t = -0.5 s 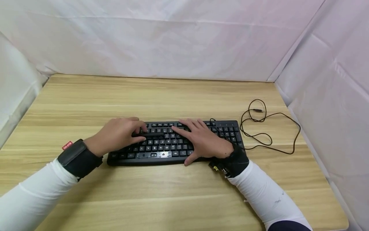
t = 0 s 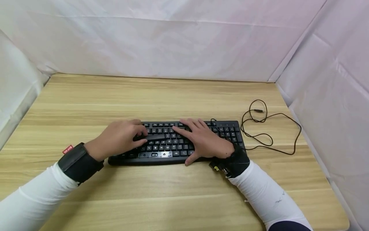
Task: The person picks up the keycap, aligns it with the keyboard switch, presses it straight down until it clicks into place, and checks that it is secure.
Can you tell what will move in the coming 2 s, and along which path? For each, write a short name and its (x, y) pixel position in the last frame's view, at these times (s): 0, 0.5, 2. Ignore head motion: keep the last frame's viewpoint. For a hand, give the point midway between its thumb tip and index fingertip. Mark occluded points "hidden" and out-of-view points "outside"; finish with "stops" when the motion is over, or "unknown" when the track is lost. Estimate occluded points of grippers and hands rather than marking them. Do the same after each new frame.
long black spacebar keycap: (149, 137) (156, 151) (157, 154)
left hand: (145, 141) (151, 153) (151, 157)

